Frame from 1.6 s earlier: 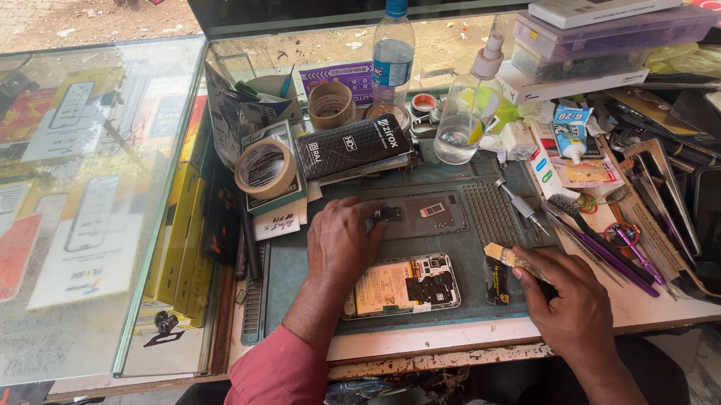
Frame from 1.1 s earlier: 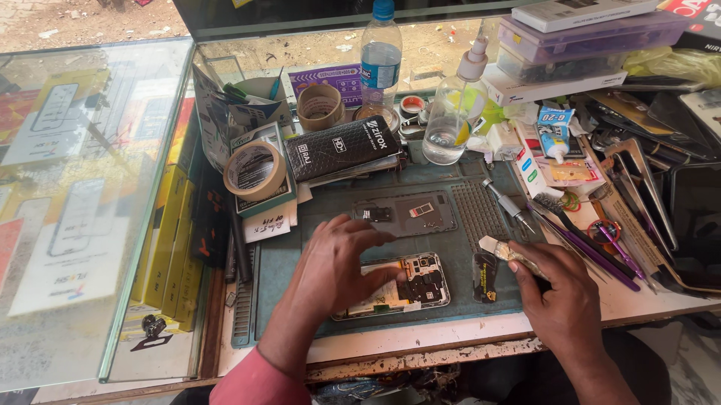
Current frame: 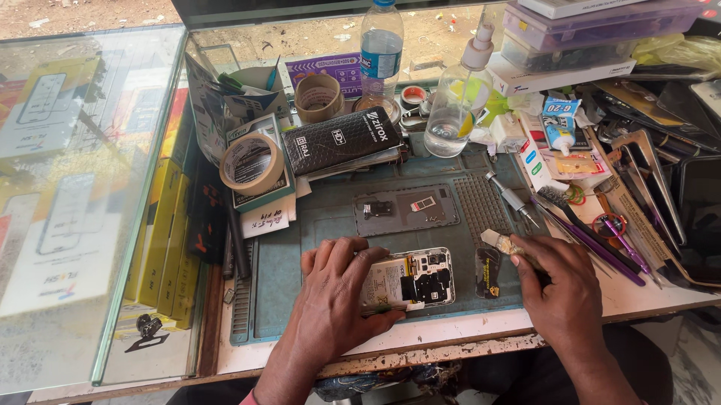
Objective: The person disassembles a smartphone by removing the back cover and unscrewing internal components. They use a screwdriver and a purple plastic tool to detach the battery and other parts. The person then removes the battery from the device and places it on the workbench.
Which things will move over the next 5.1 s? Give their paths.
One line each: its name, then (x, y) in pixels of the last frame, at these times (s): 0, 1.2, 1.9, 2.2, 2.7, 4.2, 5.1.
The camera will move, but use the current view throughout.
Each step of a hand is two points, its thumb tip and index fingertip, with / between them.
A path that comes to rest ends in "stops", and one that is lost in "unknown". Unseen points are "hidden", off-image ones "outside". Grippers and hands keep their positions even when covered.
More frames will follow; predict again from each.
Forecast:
smartphone with back cover removed: (397, 281) (396, 281) (386, 280) (383, 279) (384, 280) (399, 297) (413, 276)
left hand: (397, 324)/(383, 254) (395, 321)/(381, 256) (395, 322)/(374, 255) (391, 320)/(371, 256) (389, 322)/(367, 257) (378, 321)/(376, 281) (400, 333)/(403, 246)
right hand: (516, 259)/(516, 237) (447, 280)/(448, 246) (425, 274)/(419, 266) (414, 269)/(406, 256) (415, 276)/(407, 261) (459, 289)/(451, 270) (473, 280)/(464, 244)

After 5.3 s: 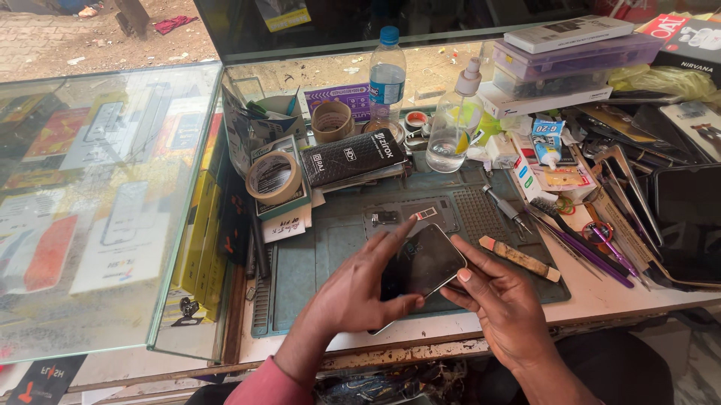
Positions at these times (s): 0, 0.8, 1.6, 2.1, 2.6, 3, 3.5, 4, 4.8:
smartphone with back cover removed: (415, 273) (403, 274) (402, 274) (377, 251) (379, 252) (391, 262) (394, 266) (404, 267) (413, 262)
flat wooden brush: (519, 258) (519, 258) (519, 258) (509, 255) (548, 263) stops
thin black pry tool with yellow print: (482, 269) (482, 269) (482, 269) (482, 269) (472, 256) (440, 235) (435, 252) (440, 251) (458, 242)
left hand: (418, 307)/(407, 219) (430, 270)/(402, 242) (428, 268)/(404, 241) (385, 224)/(380, 214) (367, 229)/(363, 218) (380, 233)/(381, 232) (383, 238)/(389, 249) (404, 237)/(402, 256) (417, 223)/(414, 240)
right hand: (464, 273)/(455, 241) (446, 264)/(439, 233) (450, 258)/(439, 232) (512, 263)/(517, 247) (460, 269)/(467, 247) (428, 239)/(430, 234) (417, 251)/(414, 234) (430, 248)/(430, 227) (446, 245)/(444, 236)

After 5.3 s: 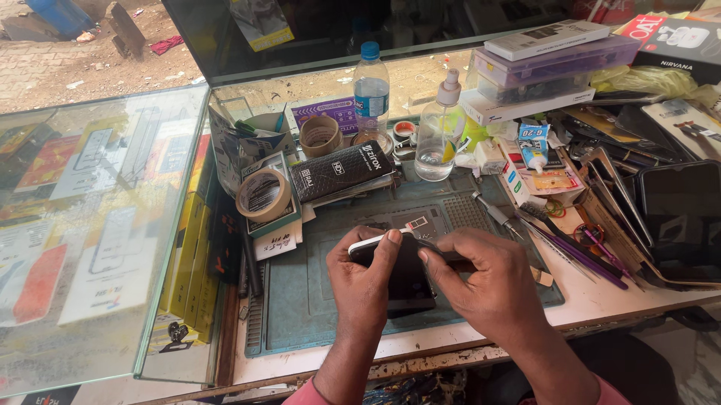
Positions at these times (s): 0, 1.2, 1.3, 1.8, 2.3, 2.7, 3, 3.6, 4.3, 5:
smartphone with back cover removed: (400, 271) (388, 273) (388, 273) (382, 272) (376, 275) (374, 283) (390, 279) (395, 285) (394, 296) (394, 297)
thin black pry tool with yellow print: (444, 254) (426, 269) (428, 269) (451, 267) (469, 267) (482, 268) stops
left hand: (395, 234)/(397, 248) (375, 235)/(375, 247) (375, 235)/(373, 248) (354, 235)/(357, 248) (327, 237)/(334, 247) (304, 246)/(339, 237) (304, 264)/(363, 225) (306, 274)/(374, 237) (306, 280)/(378, 246) (313, 279)/(378, 257)
right hand: (427, 258)/(434, 254) (414, 272)/(422, 263) (417, 273)/(424, 267) (443, 274)/(454, 273) (438, 278)/(438, 246) (414, 325)/(400, 295) (416, 327)/(424, 279) (421, 331)/(414, 277) (413, 279)/(415, 260) (397, 292)/(395, 260)

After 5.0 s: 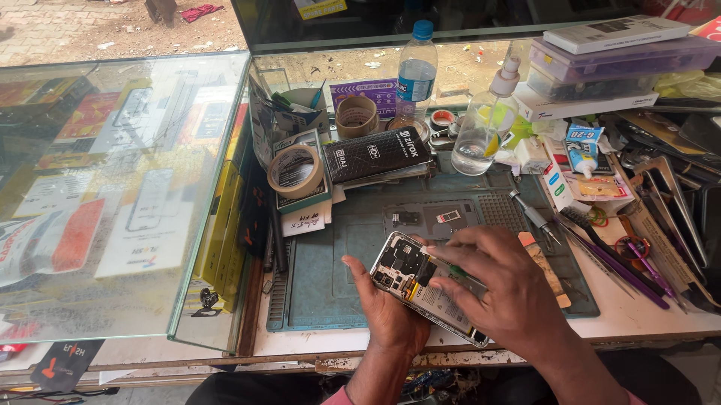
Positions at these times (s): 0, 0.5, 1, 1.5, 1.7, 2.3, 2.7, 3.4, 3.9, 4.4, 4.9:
smartphone with back cover removed: (429, 289) (444, 299) (451, 309) (446, 300) (445, 303) (445, 302) (442, 298) (443, 301) (447, 300) (446, 302) (452, 307)
gray precision screwdriver: (535, 216) (535, 216) (535, 216) (535, 216) (535, 216) (535, 216) (535, 216) (525, 194) (436, 233) (436, 231) (440, 236)
left hand: (347, 263)/(416, 246) (356, 258)/(431, 245) (364, 251)/(437, 253) (357, 256)/(429, 248) (358, 258)/(430, 249) (355, 255)/(427, 252) (353, 253)/(426, 249) (357, 247)/(432, 249) (363, 247)/(432, 239) (364, 248)/(434, 244) (368, 246)/(439, 246)
right hand: (439, 284)/(440, 251) (427, 277)/(418, 257) (414, 260)/(422, 249) (445, 264)/(455, 258) (441, 276)/(447, 257) (460, 264)/(453, 252) (557, 260)/(566, 252) (520, 204)/(527, 157) (427, 250)/(430, 195) (421, 250)/(433, 201) (429, 251)/(433, 203)

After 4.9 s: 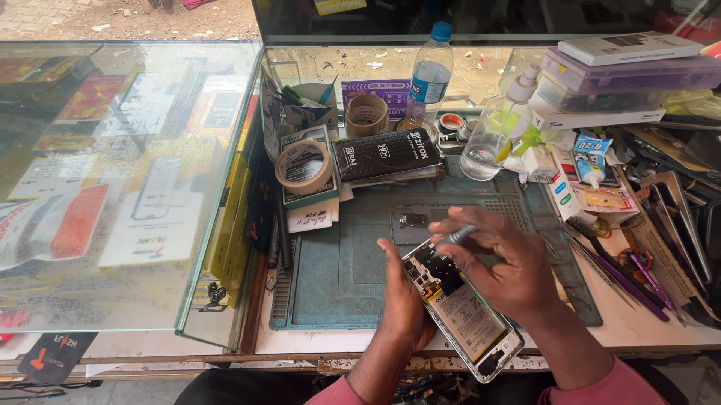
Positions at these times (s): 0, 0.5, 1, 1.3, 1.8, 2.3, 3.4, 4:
smartphone with back cover removed: (462, 309) (463, 313) (466, 316) (465, 313) (463, 313) (464, 318) (463, 319) (467, 328)
gray precision screwdriver: (455, 237) (452, 242) (466, 241) (462, 245) (462, 246) (473, 240) (475, 251) (464, 266)
right hand: (445, 252)/(454, 204) (448, 256)/(447, 213) (452, 252)/(456, 211) (459, 249)/(457, 212) (472, 258)/(447, 219) (466, 256)/(471, 204) (466, 267)/(474, 218) (462, 284)/(465, 242)

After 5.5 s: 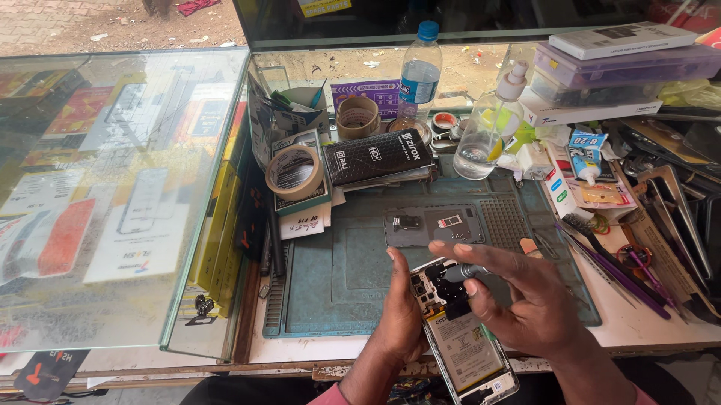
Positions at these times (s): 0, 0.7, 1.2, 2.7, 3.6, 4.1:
gray precision screwdriver: (461, 272) (462, 274) (466, 271) (477, 277) (459, 283) (457, 280)
right hand: (466, 294)/(464, 250) (462, 293)/(469, 246) (467, 287)/(466, 245) (478, 290)/(495, 241) (452, 296)/(467, 262) (457, 300)/(460, 262)

